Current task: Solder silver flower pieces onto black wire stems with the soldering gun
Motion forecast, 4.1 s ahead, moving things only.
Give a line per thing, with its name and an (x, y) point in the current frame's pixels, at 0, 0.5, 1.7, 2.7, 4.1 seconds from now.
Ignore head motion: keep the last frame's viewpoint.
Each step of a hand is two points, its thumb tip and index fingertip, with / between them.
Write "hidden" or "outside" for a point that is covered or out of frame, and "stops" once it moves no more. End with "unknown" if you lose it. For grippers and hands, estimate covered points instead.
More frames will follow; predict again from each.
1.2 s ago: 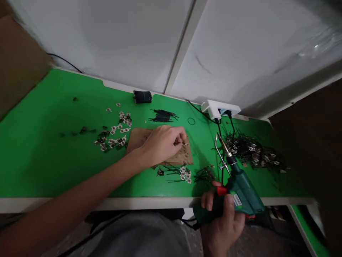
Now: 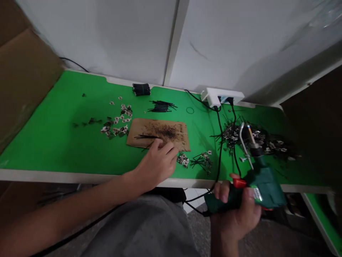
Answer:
green soldering gun: (262, 186) (267, 186) (263, 186) (268, 183) (268, 184)
bunch of wire stems with silver flowers: (182, 160) (190, 158) (207, 165) (208, 159) (211, 154)
left hand: (174, 156)/(169, 161) (179, 153)/(177, 157) (200, 164)/(198, 164) (196, 156)/(197, 160) (203, 161)/(200, 158)
right hand: (248, 185)/(238, 182) (256, 187)/(245, 184) (252, 188)/(241, 183) (258, 185)/(247, 182) (256, 186)/(245, 182)

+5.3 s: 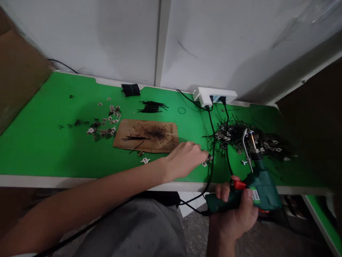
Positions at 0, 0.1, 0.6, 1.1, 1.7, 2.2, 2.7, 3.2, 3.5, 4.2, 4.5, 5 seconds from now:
green soldering gun: (260, 186) (261, 186) (263, 190) (282, 198) (312, 214) (297, 184) (206, 149) (207, 147) (208, 148) (209, 149) (212, 149) (212, 149)
bunch of wire stems with silver flowers: (207, 159) (207, 159) (203, 157) (233, 137) (252, 134) hidden hidden hidden hidden hidden hidden hidden
left hand: (191, 158)/(197, 158) (192, 158)/(197, 158) (190, 156)/(193, 158) (216, 138)/(219, 138) (249, 126)/(247, 129) (160, 131)/(165, 130) (136, 154)/(135, 140) (135, 137)/(133, 143) (139, 135)/(137, 139) (141, 122)/(141, 123) (152, 110)/(152, 107) (149, 107)/(151, 110)
right hand: (247, 187)/(239, 185) (247, 187)/(239, 185) (250, 191)/(241, 188) (266, 196)/(255, 191) (294, 209)/(284, 200) (276, 189)/(264, 174) (192, 152)/(192, 146) (193, 151)/(194, 146) (194, 153)/(190, 146) (196, 153)/(193, 147) (199, 152)/(197, 151) (199, 152)/(197, 148)

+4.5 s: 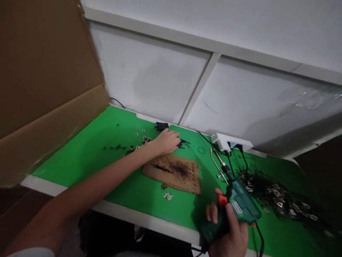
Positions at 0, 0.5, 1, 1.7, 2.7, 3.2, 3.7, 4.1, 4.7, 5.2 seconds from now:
green soldering gun: (239, 201) (239, 200) (238, 199) (238, 199) (239, 199) (239, 200) (239, 201) (244, 205) (242, 202) (240, 201)
small bunch of black wire stems: (179, 144) (180, 144) (167, 166) (163, 169) stops
left hand: (176, 146)/(176, 143) (174, 143)/(174, 145) (168, 160)/(168, 162) (167, 151)/(167, 152) (168, 150)/(169, 152) (182, 152)/(184, 149) unknown

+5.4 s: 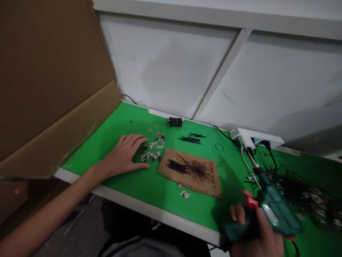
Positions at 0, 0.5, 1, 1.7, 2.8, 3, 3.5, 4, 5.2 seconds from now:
green soldering gun: (273, 207) (273, 208) (274, 208) (275, 208) (279, 211) (289, 219) (288, 217) (286, 217) (290, 219)
left hand: (150, 166)/(148, 141) (161, 149)/(154, 140) (163, 150)/(159, 147) (167, 147)/(162, 142) (188, 155)/(183, 153) (210, 170)/(209, 166) (211, 179)/(205, 170) (215, 176)/(210, 170) (216, 169)/(217, 167)
right hand: (255, 206)/(256, 205) (257, 207)/(257, 203) (257, 206)/(256, 202) (256, 205)/(252, 199) (263, 209)/(262, 207) (269, 213)/(266, 212) (272, 215)/(266, 210) stops

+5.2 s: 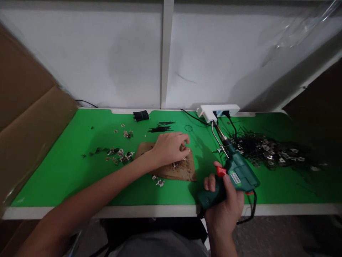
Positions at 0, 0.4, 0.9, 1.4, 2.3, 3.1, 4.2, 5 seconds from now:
left hand: (184, 149)/(186, 147) (185, 156)/(183, 155) (187, 152)/(192, 149) (187, 152)/(195, 148) (182, 156)/(180, 157) (188, 156)/(199, 149) (187, 158)/(189, 155) (190, 161)/(190, 156)

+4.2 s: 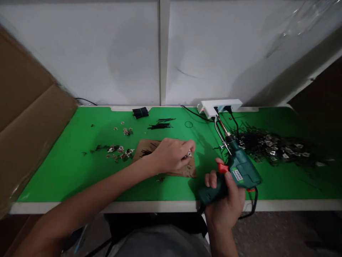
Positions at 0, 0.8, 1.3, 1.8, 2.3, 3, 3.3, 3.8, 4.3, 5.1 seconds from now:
silver flower piece: hidden hidden (177, 154) (190, 158) stops
silver flower piece: hidden hidden hidden hidden hidden (175, 162) (175, 162) (189, 165) stops
left hand: (187, 154)/(189, 151) (190, 157)/(190, 152) (178, 154)/(175, 154) (187, 159)/(192, 156) (192, 160)/(200, 156) (181, 154)/(186, 151) (171, 157)/(173, 159) (184, 161)/(197, 157) (190, 165)/(203, 159) (192, 166)/(205, 159)

